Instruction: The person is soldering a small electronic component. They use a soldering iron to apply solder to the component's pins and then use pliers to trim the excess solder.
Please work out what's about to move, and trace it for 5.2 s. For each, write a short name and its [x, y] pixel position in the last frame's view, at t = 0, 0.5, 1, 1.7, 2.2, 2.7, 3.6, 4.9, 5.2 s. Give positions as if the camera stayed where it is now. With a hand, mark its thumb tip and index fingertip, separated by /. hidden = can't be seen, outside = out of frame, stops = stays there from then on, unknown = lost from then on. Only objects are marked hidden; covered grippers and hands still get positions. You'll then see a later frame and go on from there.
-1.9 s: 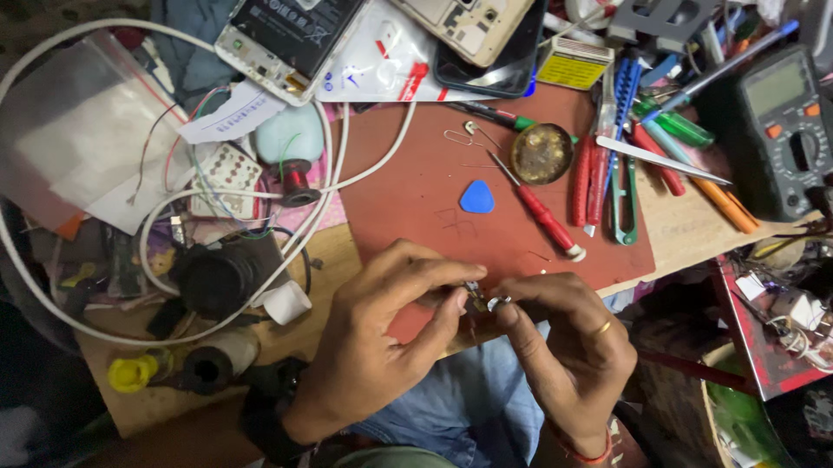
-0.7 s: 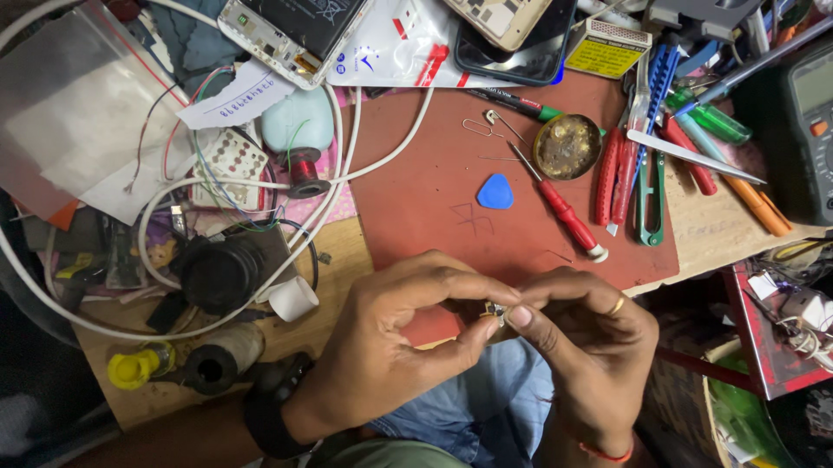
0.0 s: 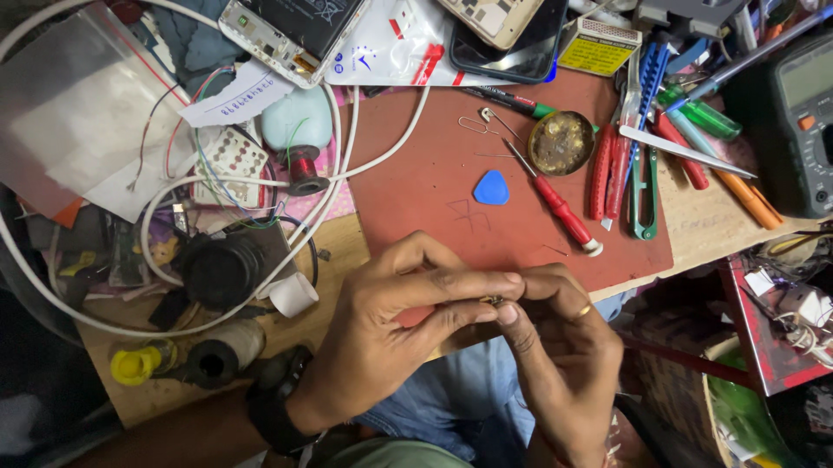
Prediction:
small circuit board: [495, 302] hidden hidden [367, 460] [278, 447] [296, 411] [300, 397] [304, 402] [307, 405]
grey solder wire spool: [224, 354] [224, 354] [224, 354] [224, 354] [224, 354] [224, 354] [224, 356] [287, 393] [284, 398]
flat metal file: hidden [173, 407] [173, 407] [173, 407] [173, 407] [241, 370] [258, 353] stops
left hand: [488, 318]/[509, 279] [512, 334]/[543, 296] [517, 341]/[547, 306] [404, 417]/[415, 385] [342, 416]/[334, 385] [350, 404]/[356, 373] [353, 391]/[361, 371] [374, 390]/[384, 374] [377, 385]/[386, 372]
right hand: [503, 310]/[504, 291] [517, 313]/[522, 302] [543, 298]/[555, 291] [450, 420]/[478, 386] [374, 435]/[375, 420] [381, 356]/[365, 330] [279, 352]/[225, 309] [332, 399]/[313, 343] [332, 402]/[312, 348]

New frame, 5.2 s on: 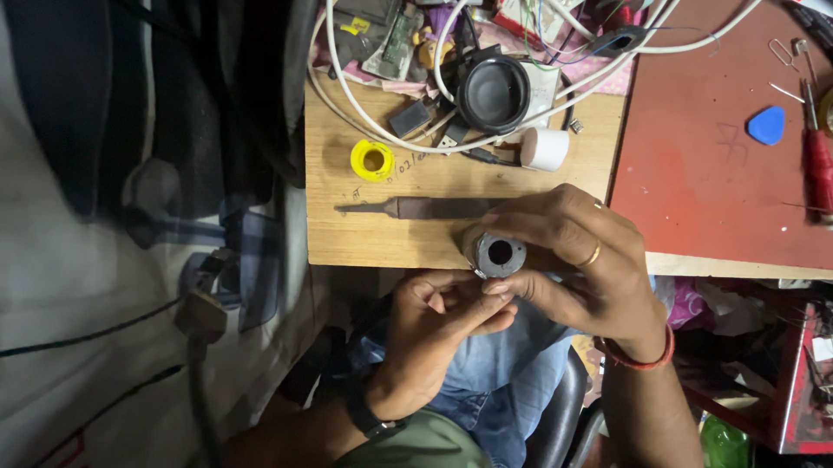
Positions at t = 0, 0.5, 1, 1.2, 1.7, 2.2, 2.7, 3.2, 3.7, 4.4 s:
small circuit board: [480, 274] [492, 277] [505, 279] stops
silver tweezers: outside outside outside outside outside hidden hidden hidden [502, 395] [647, 421]
black hot air soldering gun: hidden hidden hidden hidden hidden outside outside [467, 163] [463, 249] [469, 386]
left hand: [497, 296]/[504, 288] [503, 302]/[505, 297] [536, 359]/[542, 339] [523, 380]/[528, 358] [512, 351]/[511, 340] [265, 7]/outside outside [358, 172]/[375, 161] [446, 329]/[426, 268] [585, 409]/[561, 336]
right hand: [495, 283]/[500, 222] [500, 300]/[502, 215] [807, 295]/[796, 280] outside outside [725, 358]/[646, 339] [728, 381]/[730, 356] [663, 327]/[700, 300] [511, 330]/[531, 235] [696, 440]/[644, 415]

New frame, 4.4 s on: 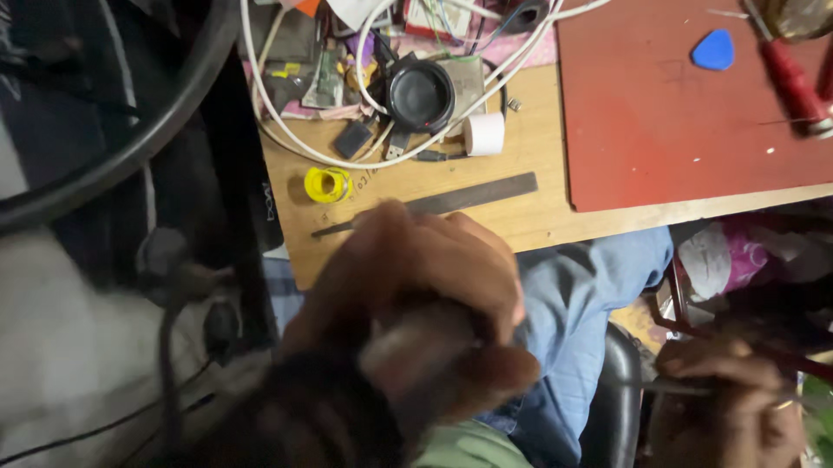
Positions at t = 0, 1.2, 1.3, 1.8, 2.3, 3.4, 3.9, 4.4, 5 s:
black hot air soldering gun: [423, 371] [414, 379] [426, 381] [419, 393] [447, 374] [400, 406] [413, 394] [414, 397] [409, 415]
left hand: [538, 372]/[488, 303] [520, 352]/[502, 343] [492, 349]/[500, 351] [461, 375]/[463, 361] [552, 360]/[494, 349] [513, 387]/[479, 367] [422, 388]/[463, 379] [357, 369]/[483, 375] [491, 384]/[464, 388]
right hand: [756, 400]/[695, 383] [478, 384]/[483, 354] [476, 382]/[484, 348] [476, 381]/[485, 348] [469, 377]/[474, 346] [478, 370]/[482, 349] [480, 363]/[483, 342] [472, 373]/[482, 344] [486, 365]/[485, 350]

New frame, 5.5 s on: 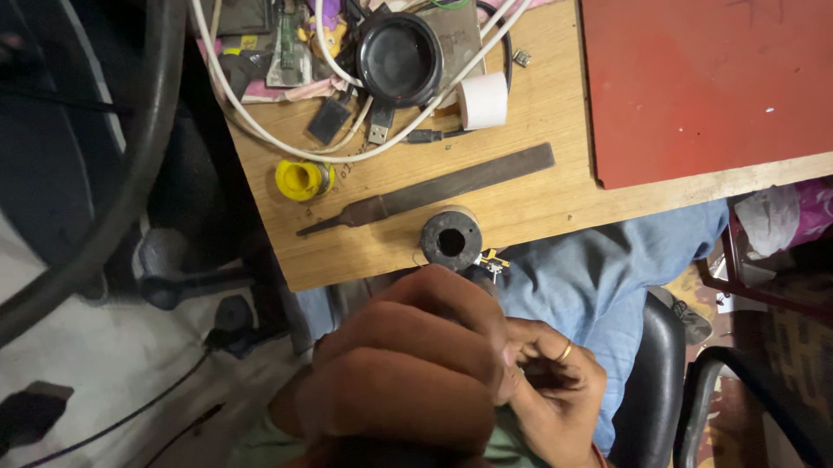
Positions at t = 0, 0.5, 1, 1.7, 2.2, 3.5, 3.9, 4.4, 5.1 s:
silver tweezers: hidden hidden hidden hidden [485, 354] [489, 347] [491, 341] [656, 241] outside
black hot air soldering gun: [397, 454] [402, 445] [418, 444] [396, 445] [377, 447] [373, 435] [478, 293] [471, 404] [319, 333]
tiny silver connector: hidden hidden hidden hidden hidden hidden [493, 273] [676, 132] [708, 55]
left hand: [417, 449]/[438, 415] [494, 462]/[461, 407] [525, 430]/[512, 387] [547, 460]/[517, 387] [478, 449]/[454, 410] [444, 356]/[431, 368] [445, 432]/[439, 423] outside/[336, 457] [139, 424]/[144, 333]
right hand: [500, 359]/[500, 337] [499, 356]/[502, 335] [501, 357]/[506, 345] [504, 355]/[506, 339] [494, 356]/[495, 331] [497, 358]/[494, 339] [498, 357]/[495, 335] [659, 246]/[653, 230] [796, 19]/outside

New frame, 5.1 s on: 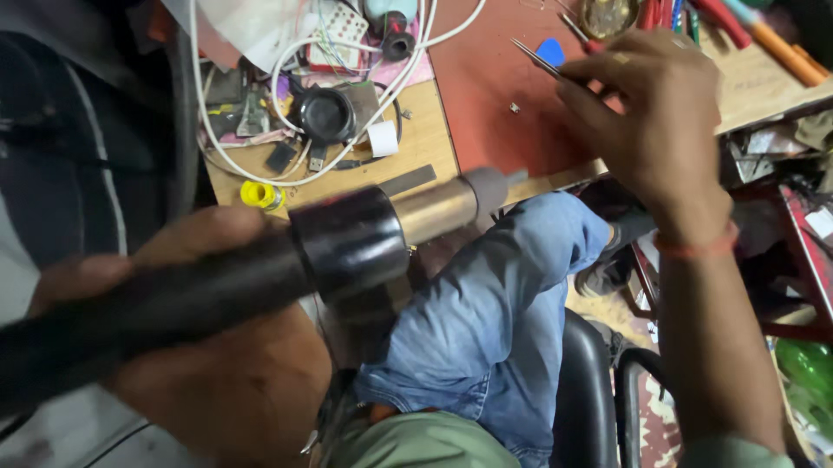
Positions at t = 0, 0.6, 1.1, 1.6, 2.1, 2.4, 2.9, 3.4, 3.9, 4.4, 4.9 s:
small circuit board: [400, 247] [400, 247] [400, 247] [400, 247] [400, 247] [400, 247] [403, 245] [557, 115] [545, 110] [554, 106] [554, 106]
grey solder wire spool: [367, 225] [367, 225] [367, 225] [367, 225] [367, 225] [367, 225] [370, 221] [327, 183] [319, 187] [307, 198] hidden
silver tweezers: [553, 72] [531, 30] stops
black hot air soldering gun: [267, 270] [130, 109] [49, 3] hidden hidden hidden hidden hidden hidden hidden hidden
left hand: [142, 308]/[147, 263] [111, 193]/[106, 150] outside unknown
right hand: [571, 91]/[575, 72] [748, 195]/[757, 191] [782, 241]/[759, 228] [736, 275]/[727, 272] [508, 273]/[520, 261] [440, 264]/[443, 236] [433, 254]/[435, 238] [579, 144]/[591, 129] [570, 139]/[587, 112] [559, 191]/[605, 152] [569, 161]/[606, 143]

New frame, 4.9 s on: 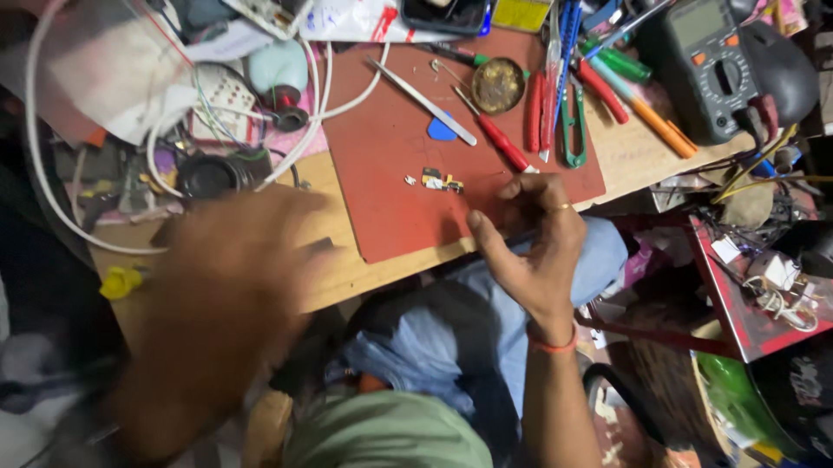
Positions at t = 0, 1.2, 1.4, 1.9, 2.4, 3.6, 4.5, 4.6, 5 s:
small circuit board: [441, 181] [441, 181] [441, 181] hidden hidden hidden [463, 187] stops
red screwdriver: [500, 138] [573, 123] [588, 103] [636, 105] [600, 143] [576, 142] [510, 250] stops
round flux tin: [497, 85] [497, 85] [497, 85] [501, 95] [499, 131] stops
left hand: [331, 256]/[307, 205] [442, 222]/[439, 187] [466, 212]/[451, 142] [500, 150]/[491, 53] [491, 174]/[499, 67] [489, 176]/[486, 84] [447, 220]/[449, 184] [444, 221]/[448, 184] [439, 224]/[443, 194]
right hand: [480, 215]/[513, 199] [600, 147]/[624, 150] [611, 129]/[633, 135] [673, 128]/[692, 119] [570, 151]/[641, 155] [554, 159]/[615, 175] [515, 266]/[531, 264] stops

